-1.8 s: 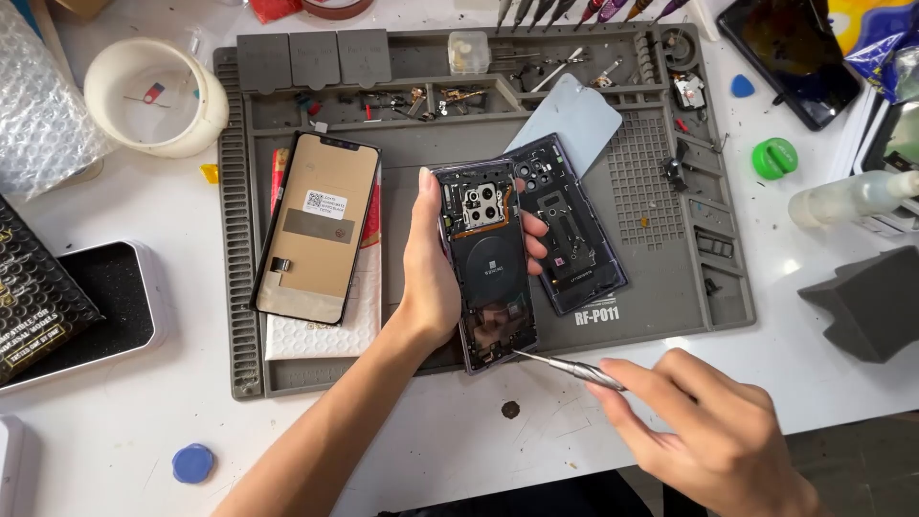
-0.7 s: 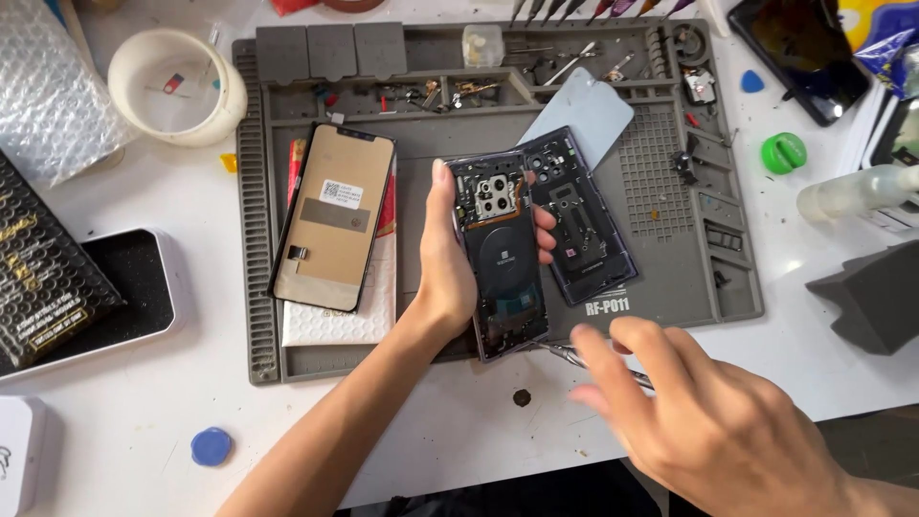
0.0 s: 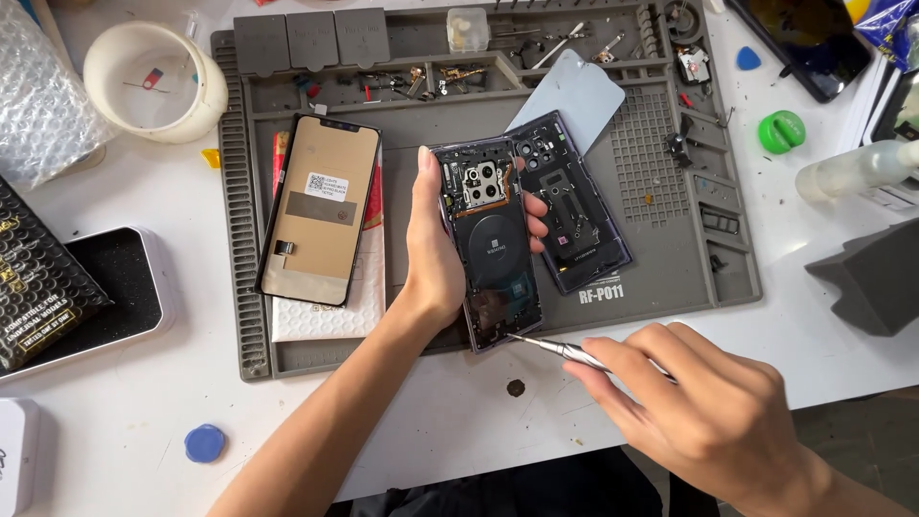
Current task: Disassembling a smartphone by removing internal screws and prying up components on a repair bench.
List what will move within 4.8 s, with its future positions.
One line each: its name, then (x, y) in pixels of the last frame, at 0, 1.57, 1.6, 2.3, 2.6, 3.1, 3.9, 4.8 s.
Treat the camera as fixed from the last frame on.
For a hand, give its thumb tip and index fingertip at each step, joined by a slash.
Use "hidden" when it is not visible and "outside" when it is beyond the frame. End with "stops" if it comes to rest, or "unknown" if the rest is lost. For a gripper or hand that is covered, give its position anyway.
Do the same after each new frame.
silver precision screwdriver: (592, 358) (594, 365) (591, 365) (567, 375) (537, 382) (558, 373) (615, 306) (560, 354)
right hand: (574, 355)/(598, 351) (569, 358)/(590, 354) (576, 358)/(592, 355) (540, 378)/(574, 366) (575, 407)/(540, 427) (536, 373)/(613, 388) (593, 313)/(622, 310) (543, 338)/(558, 346)

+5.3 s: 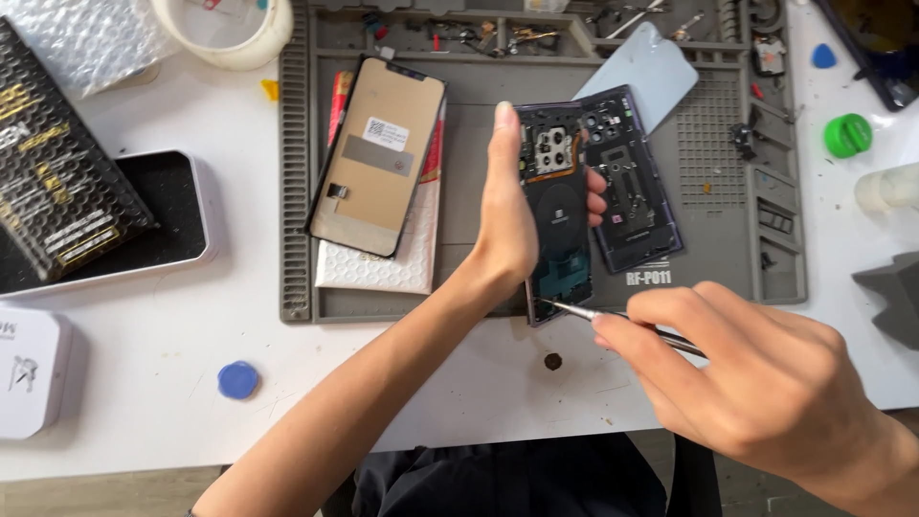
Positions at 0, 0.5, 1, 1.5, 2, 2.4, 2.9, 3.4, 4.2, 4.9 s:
right hand: (629, 313)/(616, 325) (657, 311)/(618, 320) (619, 332)/(628, 308) (632, 322)/(638, 310) (629, 325)/(638, 307) (621, 338)/(633, 315) (624, 337)/(634, 313) (622, 328)/(620, 312) (720, 301)/(651, 324) (633, 315)/(661, 301)

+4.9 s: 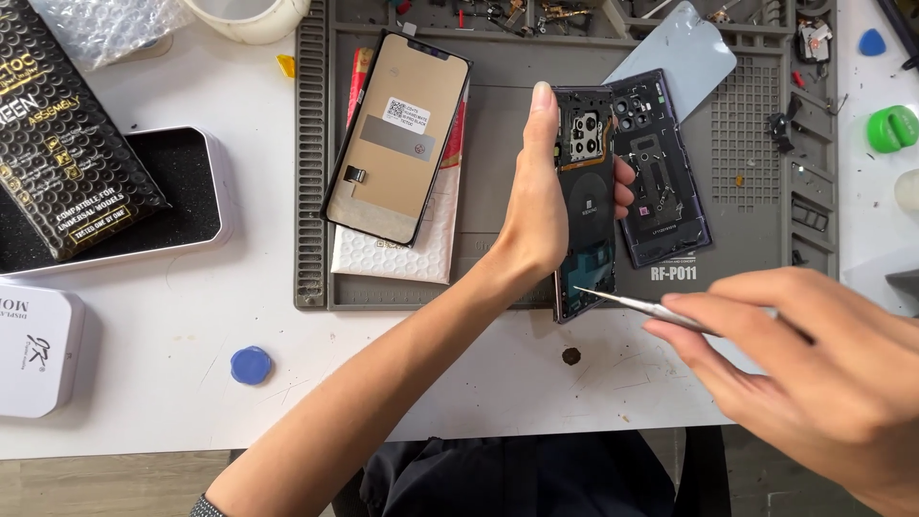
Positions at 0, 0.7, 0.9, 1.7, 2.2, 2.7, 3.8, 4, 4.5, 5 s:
silver precision screwdriver: (668, 313) (609, 298) (597, 309) (640, 250) (648, 177) hidden hidden hidden outside outside
left hand: (537, 91)/(620, 145) (539, 92)/(623, 135) (540, 91)/(623, 137) (523, 103)/(611, 133) (515, 99)/(605, 133) (527, 97)/(622, 132) (533, 96)/(622, 136) stops
right hand: (655, 312)/(686, 299) (582, 297)/(586, 292) (584, 301)/(580, 298) (638, 239)/(651, 235) (652, 198)/(656, 179) outside outside outside outside outside

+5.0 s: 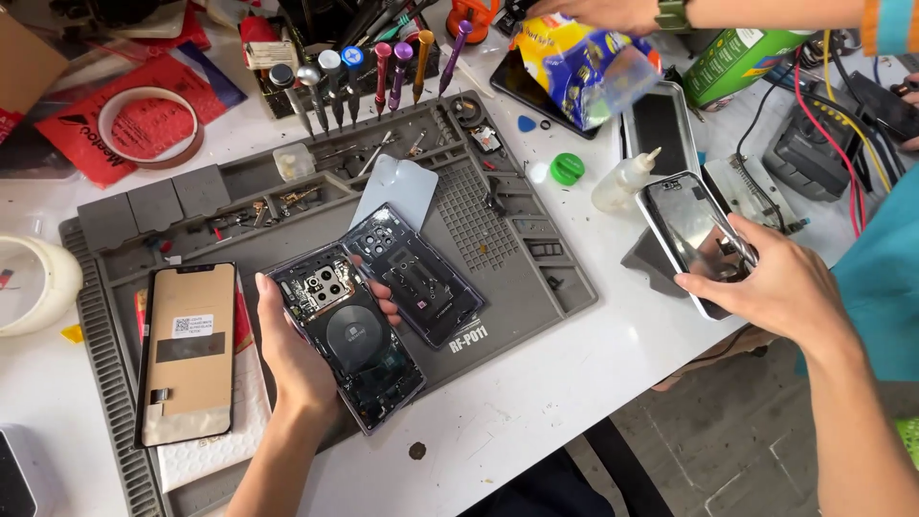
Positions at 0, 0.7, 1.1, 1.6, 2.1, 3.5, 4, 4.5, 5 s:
silver precision screwdriver: (738, 241) (788, 215) (753, 235) (764, 241) (703, 119) outside (908, 210) (896, 171) (885, 132)
red and white tin lid with foam inside: (658, 129) (658, 129) (658, 129) (658, 129) (654, 123) (891, 266) (707, 250) stops
right hand: (685, 279)/(734, 216) (737, 237)/(769, 196) (700, 262)/(711, 256) (715, 252)/(760, 204) (659, 135)/(710, 117) (833, 257)/(853, 262) (655, 254)/(742, 231) (744, 195)/(826, 151) (880, 151)/outside

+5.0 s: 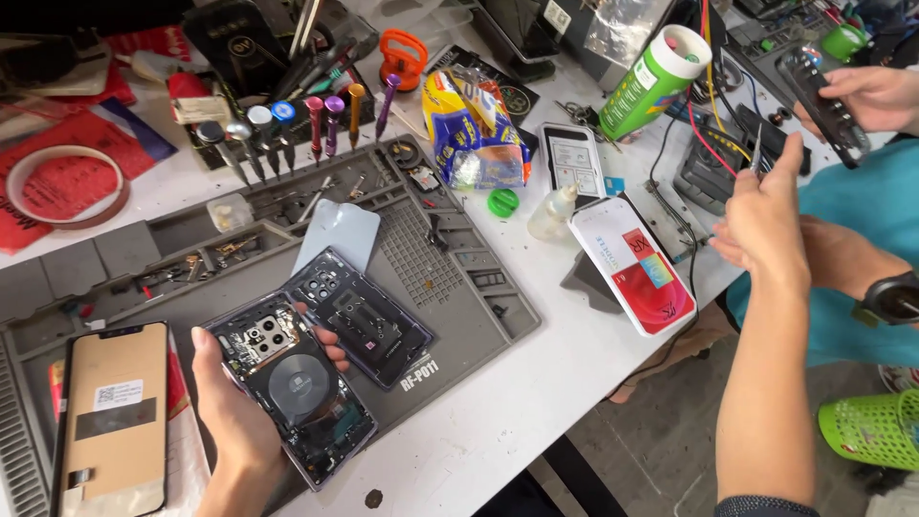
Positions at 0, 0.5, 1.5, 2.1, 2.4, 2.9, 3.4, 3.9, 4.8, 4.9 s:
silver precision screwdriver: (757, 155) (652, 237) (656, 234) (694, 179) (694, 138) (631, 108) (599, 99) (566, 90) (630, 220) (637, 209)
red and white tin lid with foam inside: (632, 266) (624, 260) (624, 252) (673, 214) (673, 168) (614, 138) (550, 126) (525, 131) stops
right hand: (754, 171)/(789, 136) (607, 279)/(653, 238) (607, 270)/(656, 247) (647, 210)/(703, 207) (642, 163)/(678, 165) (585, 134)/(625, 116) (531, 130)/(551, 123) (567, 116)/(595, 123) (599, 253)/(631, 232) (613, 240)/(638, 209)

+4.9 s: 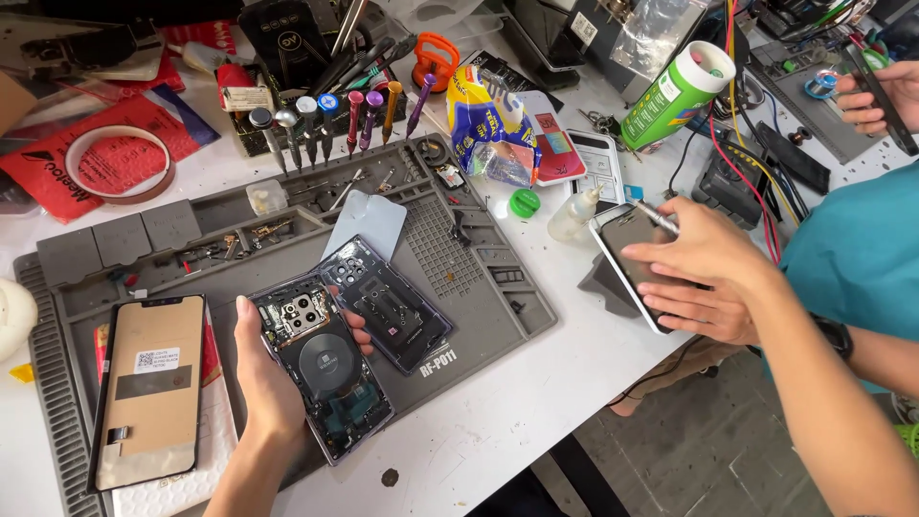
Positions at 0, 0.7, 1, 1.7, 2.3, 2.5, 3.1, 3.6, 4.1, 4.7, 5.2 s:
silver precision screwdriver: (656, 217) (672, 102) (612, 135) (613, 151) (678, 248) (677, 238) hidden hidden hidden hidden hidden
white tin base with black foam lining: (643, 267) (643, 267) (643, 267) (643, 267) (648, 268) (647, 266) (663, 148) (642, 170) (628, 169) hidden hidden
glossy black phone screen panel: (642, 258) (642, 137) (599, 161) (603, 171) (597, 168) (597, 168) (597, 168) (597, 168) hidden hidden hidden
right hand: (632, 245)/(657, 218) (634, 120)/(645, 138) (594, 150)/(636, 142) (591, 161)/(618, 165) (639, 285)/(666, 264) (642, 275)/(685, 244) (647, 150)/(641, 135) (618, 167)/(680, 134) (579, 181)/(661, 126) (579, 163)/(560, 179) (643, 154)/(636, 138)

